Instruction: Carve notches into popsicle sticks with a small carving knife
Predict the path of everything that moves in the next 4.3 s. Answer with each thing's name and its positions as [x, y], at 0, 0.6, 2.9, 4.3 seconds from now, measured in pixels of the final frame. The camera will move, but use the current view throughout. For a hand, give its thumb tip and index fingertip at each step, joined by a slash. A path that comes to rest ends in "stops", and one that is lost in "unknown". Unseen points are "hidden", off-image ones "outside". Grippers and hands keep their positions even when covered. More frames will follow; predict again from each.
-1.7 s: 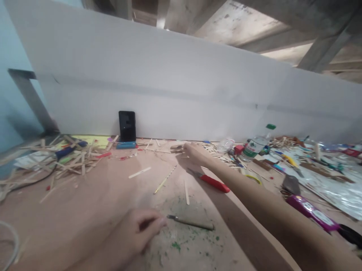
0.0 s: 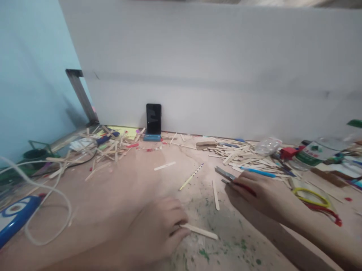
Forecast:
wooden popsicle stick: [198, 230] [195, 227] hidden [187, 206]
green pencil with blue spots: [191, 177] [193, 183] [211, 168] [210, 181]

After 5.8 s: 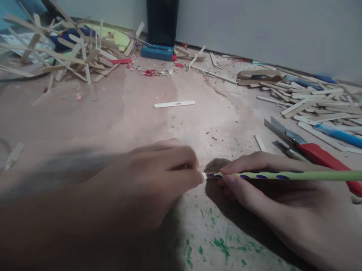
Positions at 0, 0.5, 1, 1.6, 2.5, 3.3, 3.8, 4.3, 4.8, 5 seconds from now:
wooden popsicle stick: [204, 176] [202, 176] [196, 176] [202, 176] stops
green pencil with blue spots: [286, 175] [283, 176] [289, 176] [288, 177] [290, 176] [295, 176] [288, 177] stops
left hand: [178, 171]/[191, 191] [180, 169]/[193, 188] [182, 157]/[196, 169] [182, 167]/[188, 187] [180, 167]/[190, 186] [178, 167]/[190, 185] [180, 168]/[188, 189] stops
right hand: [215, 170]/[219, 179] [213, 172]/[214, 182] [215, 170]/[213, 179] [215, 171]/[213, 183] [216, 173]/[217, 184] [219, 168]/[216, 180] [214, 171]/[218, 183] [216, 170]/[223, 180] [219, 167]/[223, 179] [217, 170]/[223, 184]

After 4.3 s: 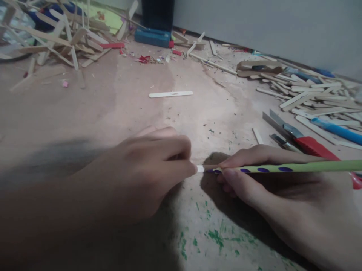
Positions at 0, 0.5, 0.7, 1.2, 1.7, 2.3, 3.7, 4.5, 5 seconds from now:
green pencil with blue spots: [287, 168] [285, 166] [286, 166] [287, 166] [288, 166] [296, 163] [301, 161] [298, 162] [293, 166]
right hand: [212, 163]/[219, 173] [215, 160]/[219, 172] [214, 163]/[218, 177] [216, 163]/[218, 173] [217, 161]/[218, 176] [219, 159]/[220, 173] [221, 157]/[221, 169] [222, 156]/[222, 170] [214, 161]/[216, 171]

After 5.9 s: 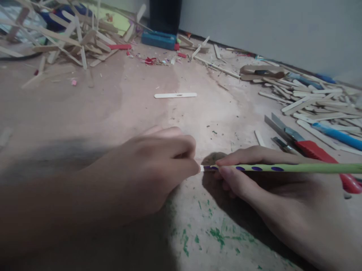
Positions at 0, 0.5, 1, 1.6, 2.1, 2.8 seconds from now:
green pencil with blue spots: [286, 168] [285, 168] [287, 167] [290, 164] [296, 166] [299, 162]
right hand: [213, 162]/[213, 171] [213, 161]/[212, 171] [214, 158]/[215, 171] [214, 158]/[218, 173] [220, 157]/[220, 170] [221, 162]/[225, 171]

